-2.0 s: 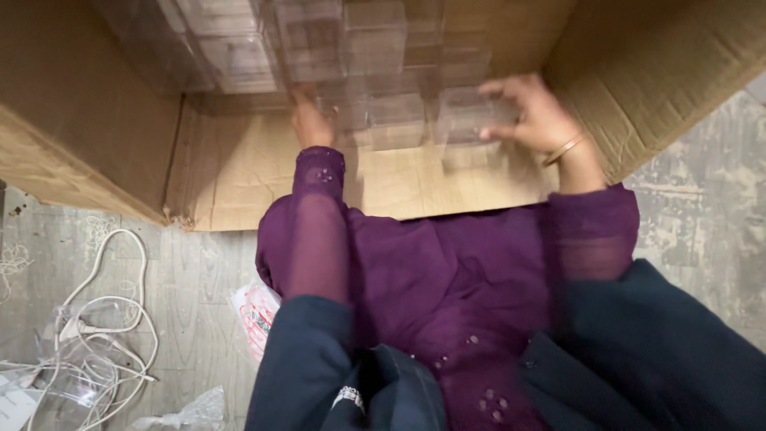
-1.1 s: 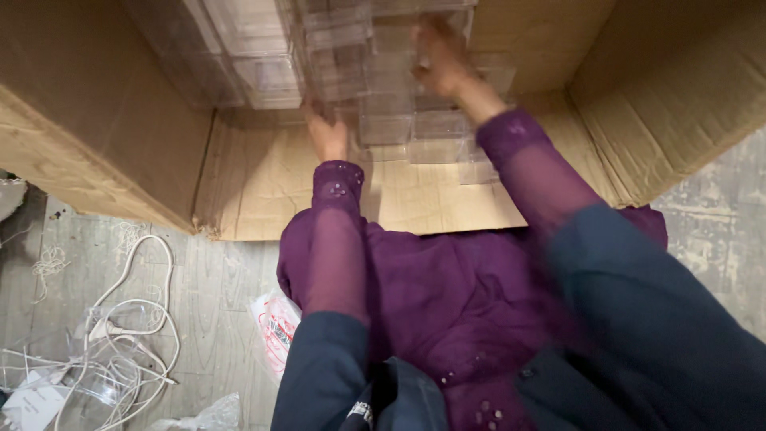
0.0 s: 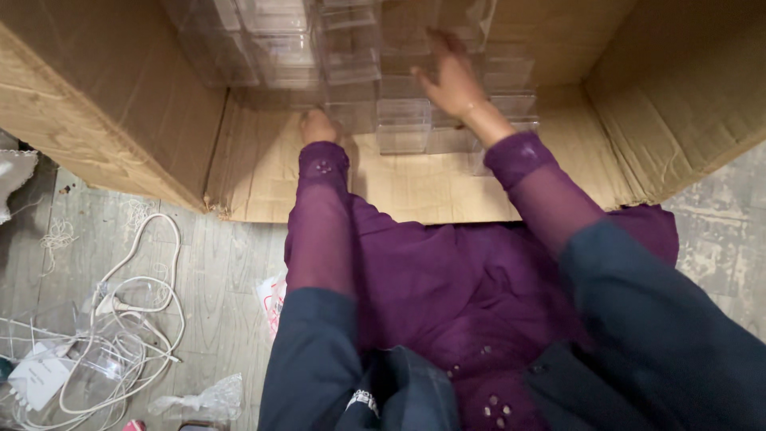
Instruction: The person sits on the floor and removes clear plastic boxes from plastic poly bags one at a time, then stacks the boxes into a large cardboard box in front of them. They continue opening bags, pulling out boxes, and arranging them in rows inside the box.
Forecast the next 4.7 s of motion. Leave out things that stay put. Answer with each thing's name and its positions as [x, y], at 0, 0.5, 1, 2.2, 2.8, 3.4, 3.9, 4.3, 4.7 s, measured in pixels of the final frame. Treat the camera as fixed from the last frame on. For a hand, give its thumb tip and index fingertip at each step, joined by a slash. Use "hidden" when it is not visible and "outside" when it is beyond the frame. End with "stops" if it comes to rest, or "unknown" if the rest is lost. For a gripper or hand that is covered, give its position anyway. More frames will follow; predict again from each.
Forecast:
clear plastic box: [409, 30] [369, 54] [452, 173] [403, 145] stops
row of clear plastic boxes: hidden hidden hidden hidden hidden [228, 20] [240, 7] outside [376, 148]
left hand: [335, 113]/[325, 110] [286, 66]/[262, 65] [306, 77]/[286, 68] [313, 73]/[262, 35] [286, 106]/[237, 80] [241, 78]/[230, 74] [231, 70]/[236, 62] [213, 98]/[219, 86] [260, 144]/[234, 120]
right hand: [401, 63]/[417, 7] [373, 78]/[382, 17] [463, 188]/[466, 145] [345, 36]/outside [365, 46]/outside [287, 12]/outside unknown

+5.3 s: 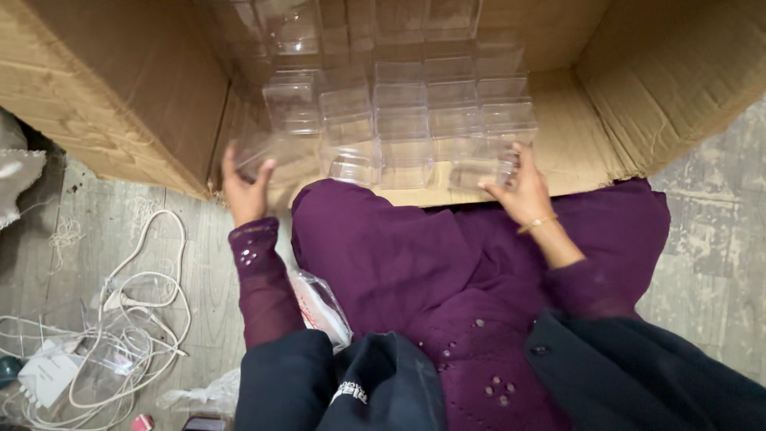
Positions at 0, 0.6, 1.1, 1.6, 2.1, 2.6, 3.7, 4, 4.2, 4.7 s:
row of clear plastic boxes: [381, 163] [407, 155] [407, 155] [407, 155] [407, 155] [407, 155] [407, 155] [407, 155] [407, 155] hidden
clear plastic box: [482, 165] [505, 165] [287, 137] [301, 130] stops
row of clear plastic boxes: hidden hidden hidden hidden outside outside [423, 180] stops
left hand: [274, 164]/[233, 143] [278, 138]/[248, 113] [243, 144]/[244, 123] [200, 60]/[179, 43] outside outside [302, 175]/[258, 148] [301, 181]/[262, 147] [305, 183]/[266, 137] [391, 177]/[380, 125]
right hand: [481, 185]/[511, 143] [501, 188]/[531, 145] [314, 160]/[309, 109] outside outside outside [559, 175]/[587, 146] [567, 181]/[594, 151] [573, 184]/[601, 153] [522, 179]/[540, 142]

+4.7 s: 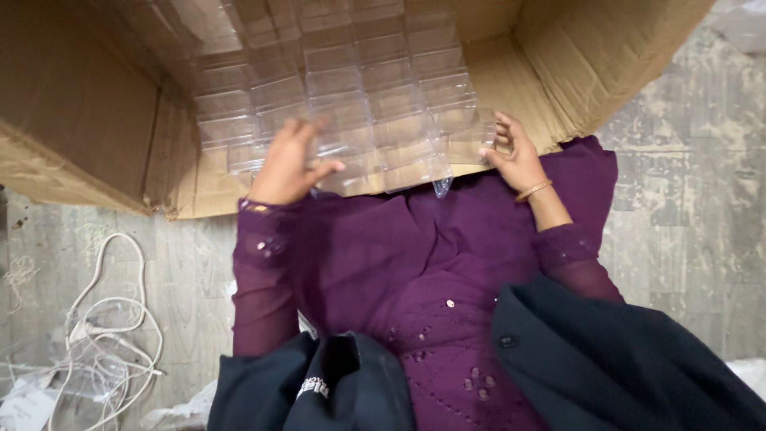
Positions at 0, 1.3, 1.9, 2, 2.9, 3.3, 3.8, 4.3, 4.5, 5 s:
row of clear plastic boxes: [371, 165] [345, 155] [345, 155] [345, 155] hidden hidden hidden hidden hidden hidden
clear plastic box: hidden [409, 159] [404, 149] [404, 151] [336, 117] [287, 113] [265, 112] [277, 118] [347, 166] [387, 166]
clear plastic box: hidden [447, 172] [448, 168] [453, 160] [427, 194] [423, 187] [448, 120] [463, 131] stops
left hand: [343, 169]/[324, 118] [248, 146]/[228, 98] [394, 131]/[402, 118] [394, 136]/[400, 122] [303, 105]/[306, 85] [247, 104]/[249, 77] [214, 118]/[241, 84] [218, 115]/[264, 78] [309, 133]/[341, 109] [366, 127]/[396, 119]
right hand: [482, 154]/[495, 114] [476, 147]/[493, 107] [449, 173]/[453, 150] [465, 169]/[467, 152] [469, 202]/[455, 153] [431, 204]/[426, 166] [460, 111]/[463, 99] [438, 168]/[459, 142] [435, 153]/[450, 137] [443, 164]/[445, 156]

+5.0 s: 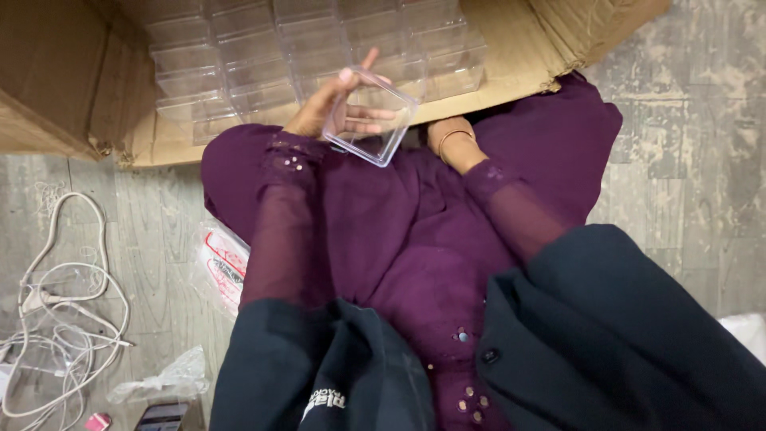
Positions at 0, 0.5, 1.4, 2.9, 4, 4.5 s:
clear plastic box: [371, 116] [328, 88] [384, 131] [397, 150] [276, 110] [381, 160]
clear plastic lid: hidden [419, 129] [412, 128] [417, 151] [387, 134] [409, 166]
left hand: [347, 67]/[380, 65] [265, 71]/[306, 42] [351, 112]/[377, 89] [375, 135]/[398, 120] [293, 128]/[259, 105] [348, 159]/[356, 126]
right hand: [433, 128]/[434, 120] [449, 127]/[447, 123] [400, 162]/[424, 66] [404, 195]/[420, 102] [398, 146]/[393, 133] [406, 199]/[416, 143]

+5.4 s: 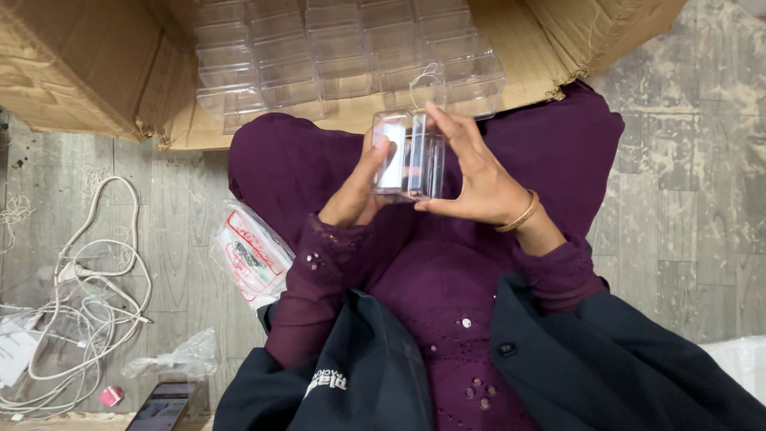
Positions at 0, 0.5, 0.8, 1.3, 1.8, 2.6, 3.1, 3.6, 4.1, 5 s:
pack of poly bags printed 'milk bags': [254, 254] [254, 254] [254, 254] [254, 254] [254, 254] [254, 254] [254, 254] [261, 251] [315, 219] [339, 214]
clear plastic box: [405, 156] [410, 153] [412, 156] [352, 81] [350, 97] stops
left hand: [380, 140]/[396, 118] [391, 137]/[402, 115] [396, 140]/[405, 119] [378, 165]/[374, 137] [389, 136]/[380, 135] [383, 128]/[381, 124] [308, 189]/[312, 171] [245, 226]/[238, 195] [376, 161]/[374, 121] [320, 178]/[301, 146]
right hand: [421, 211]/[431, 106] [420, 209]/[439, 99] [418, 213]/[434, 106] [360, 117]/[349, 58] [511, 76]/[520, 38] [502, 58]/[488, 54] [495, 76]/[494, 67] [499, 81]/[499, 71] [416, 170]/[404, 135] [410, 172]/[407, 165]

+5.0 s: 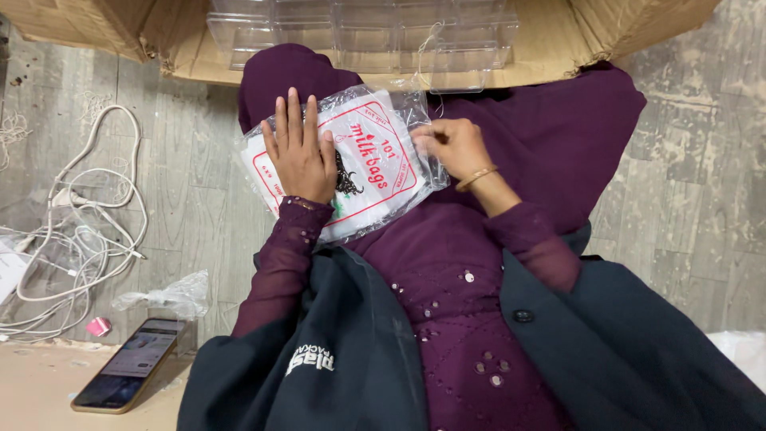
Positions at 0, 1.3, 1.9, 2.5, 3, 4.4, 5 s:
pack of poly bags printed 'milk bags': [345, 165] [339, 164] [336, 165] [338, 163] [340, 164] [343, 177] [339, 187]
clear poly bag: hidden hidden hidden hidden hidden [422, 111] [421, 130]
left hand: [328, 132]/[311, 97] [331, 132]/[313, 95] [331, 131]/[314, 95] [332, 132]/[314, 95] [331, 133]/[315, 95] [394, 115]/[398, 94] [400, 102]/[416, 73]
right hand: [419, 139]/[416, 131] [406, 127]/[414, 126] [390, 143]/[392, 133] [404, 130]/[411, 128] [397, 128]/[402, 123] [414, 130]/[415, 124] [436, 114]/[434, 113]

